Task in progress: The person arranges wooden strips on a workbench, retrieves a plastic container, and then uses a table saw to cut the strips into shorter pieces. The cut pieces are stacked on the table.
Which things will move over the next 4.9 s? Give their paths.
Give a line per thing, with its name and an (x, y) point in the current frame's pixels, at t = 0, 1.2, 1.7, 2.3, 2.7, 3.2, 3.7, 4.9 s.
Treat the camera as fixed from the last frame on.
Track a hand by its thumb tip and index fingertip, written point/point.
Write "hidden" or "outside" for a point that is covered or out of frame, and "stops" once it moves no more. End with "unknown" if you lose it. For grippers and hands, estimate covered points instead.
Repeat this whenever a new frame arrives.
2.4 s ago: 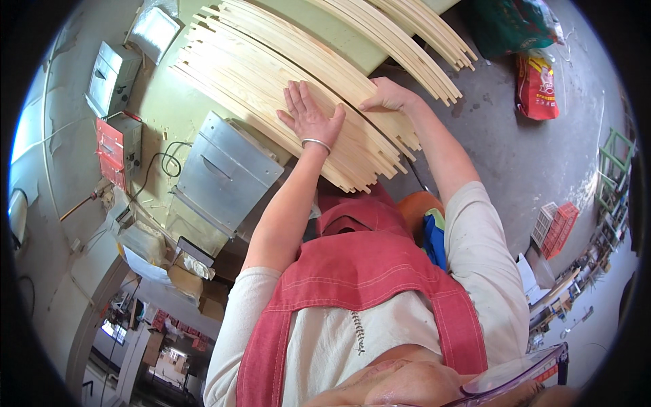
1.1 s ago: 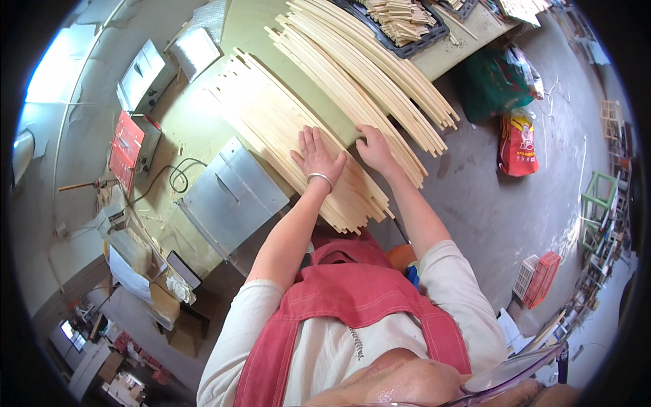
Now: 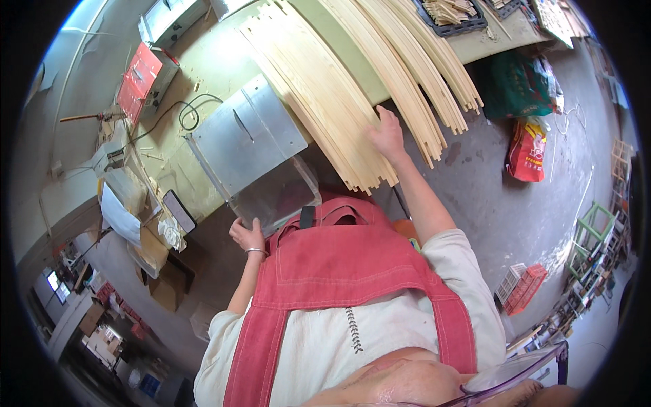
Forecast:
bundle of long wooden strips: (300, 104) (301, 112) (305, 113) (307, 116) (301, 102) (190, 150) (145, 190) (147, 124)
clear plastic container: (273, 193) (270, 196) (270, 196) (270, 196) (270, 196) (288, 190) (293, 179) (265, 203)
left hand: (254, 220)/(243, 219) (342, 148)/(340, 145) (341, 150)/(338, 146) (342, 145)/(347, 141) (335, 128)/(342, 123) (243, 186)/(242, 170) (203, 221)/(196, 208) (223, 184)/(225, 174)
right hand: (371, 127)/(380, 107) (375, 135)/(381, 122) (374, 134)/(381, 122) (393, 140)/(404, 127) (370, 158)/(369, 146) (315, 179)/(318, 172) (329, 168)/(334, 159) (131, 238)/(123, 223)

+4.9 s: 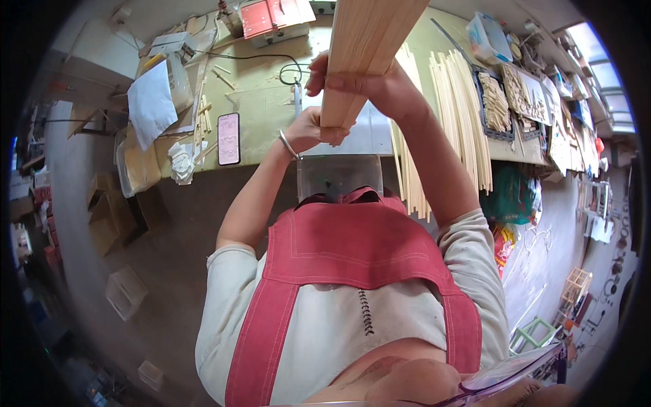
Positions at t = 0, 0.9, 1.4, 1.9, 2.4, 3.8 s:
bundle of long wooden strips: (366, 43) (403, 29) (406, 43) (407, 70) (418, 111) (390, 144)
left hand: (348, 131)/(351, 126) (342, 138)/(341, 131) (341, 139)/(341, 127) (346, 142)/(345, 126) (338, 163)/(335, 136) (317, 147)/(322, 130)
right hand: (332, 79)/(319, 65) (319, 108)/(306, 89) (320, 114)/(308, 95) (327, 117)/(316, 102) (432, 97)/(433, 89) (406, 135)/(401, 132)

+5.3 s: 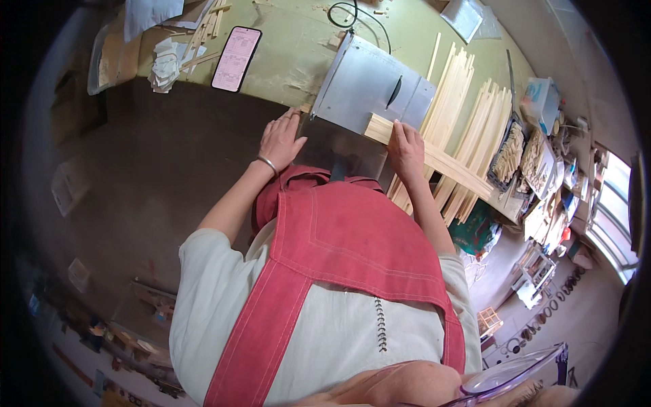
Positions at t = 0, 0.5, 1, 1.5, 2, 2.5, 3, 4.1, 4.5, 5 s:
bundle of long wooden strips: (431, 156) (439, 156) (441, 156) (442, 156) (445, 152) (445, 152) hidden (448, 145) stops
left hand: (303, 137)/(296, 114) (312, 139)/(307, 109) (322, 137)/(311, 111) (318, 138)/(311, 108) (318, 136)/(310, 108) (319, 137)/(308, 112) stops

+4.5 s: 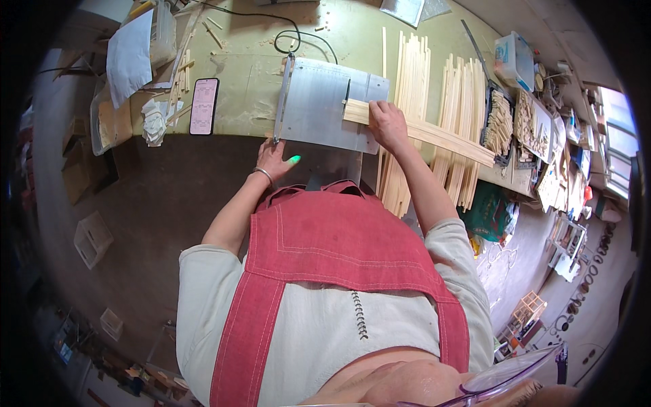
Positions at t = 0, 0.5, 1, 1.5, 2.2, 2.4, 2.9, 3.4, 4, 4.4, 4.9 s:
bundle of long wooden strips: (421, 131) (421, 128) (422, 125) (423, 121) (411, 151) (411, 150) (403, 146) (380, 134) (382, 136) (383, 131) (384, 125)
left hand: (297, 159)/(283, 139) (297, 159)/(283, 138) (297, 159)/(284, 139) (297, 160)/(283, 139) (297, 153)/(295, 152) (308, 127)/(308, 121) (317, 136)/(322, 121) (283, 128)/(288, 108) (306, 131)/(318, 110) (308, 122)/(317, 105) (307, 118)/(318, 98)
right hand: (375, 120)/(372, 105) (375, 121)/(372, 101) (376, 115)/(373, 99) (376, 112)/(374, 94) (362, 141)/(360, 126) (360, 140)/(358, 125) (348, 139)/(348, 118) (373, 137)/(372, 119) (372, 136)/(370, 119) (370, 132)/(371, 114) (372, 125)/(372, 108)

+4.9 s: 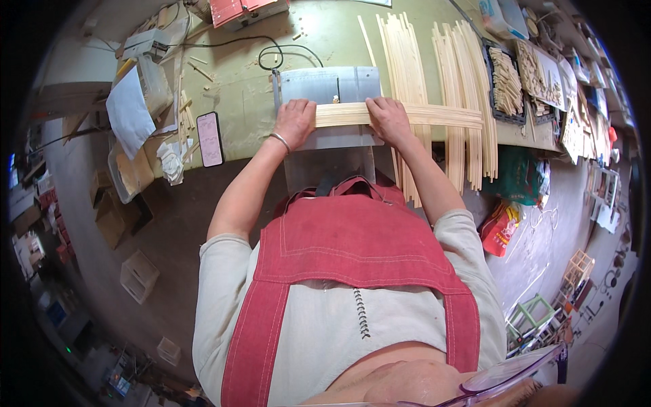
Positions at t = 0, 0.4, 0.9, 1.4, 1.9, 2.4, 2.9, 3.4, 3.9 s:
bundle of long wooden strips: (386, 114) (384, 110) (383, 104) (384, 100) (406, 94) (414, 125) (384, 133) (365, 128) (364, 126)
bunch of short wooden pieces: hidden hidden hidden hidden (315, 93) (329, 166) (330, 174) stops
left hand: (310, 125)/(314, 104) (310, 120)/(314, 101) (308, 114)/(313, 96) (308, 112)/(312, 90) (309, 102)/(313, 86) (320, 169)/(322, 146) (311, 144)/(316, 126) (294, 144)/(298, 121) (309, 138)/(312, 117)
right hand: (374, 116)/(369, 100) (374, 112)/(368, 96) (373, 106)/(368, 92) (372, 101)/(367, 87) (372, 94)/(368, 83) (372, 127)/(369, 111) (358, 139)/(354, 120) (373, 131)/(369, 115) (373, 130)/(369, 114)

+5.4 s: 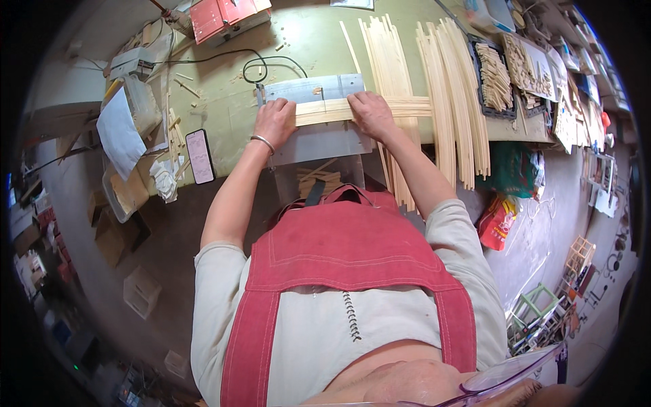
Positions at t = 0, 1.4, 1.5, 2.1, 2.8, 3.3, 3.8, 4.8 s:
bundle of long wooden strips: (348, 109) (352, 143) (346, 143) (322, 139) (323, 139) (322, 132) (321, 124) (317, 111)
left hand: (294, 126)/(295, 106) (309, 155)/(312, 135) (305, 155)/(309, 136) (284, 156)/(284, 133) (299, 155)/(294, 120) (295, 146)/(296, 123) (293, 140)/(295, 115) (292, 126)/(292, 103)
right hand: (357, 110)/(351, 99) (343, 148)/(339, 130) (346, 148)/(343, 128) (355, 146)/(347, 124) (355, 142)/(347, 125) (354, 134)/(346, 118) (353, 125)/(344, 110) (350, 111)/(343, 99)

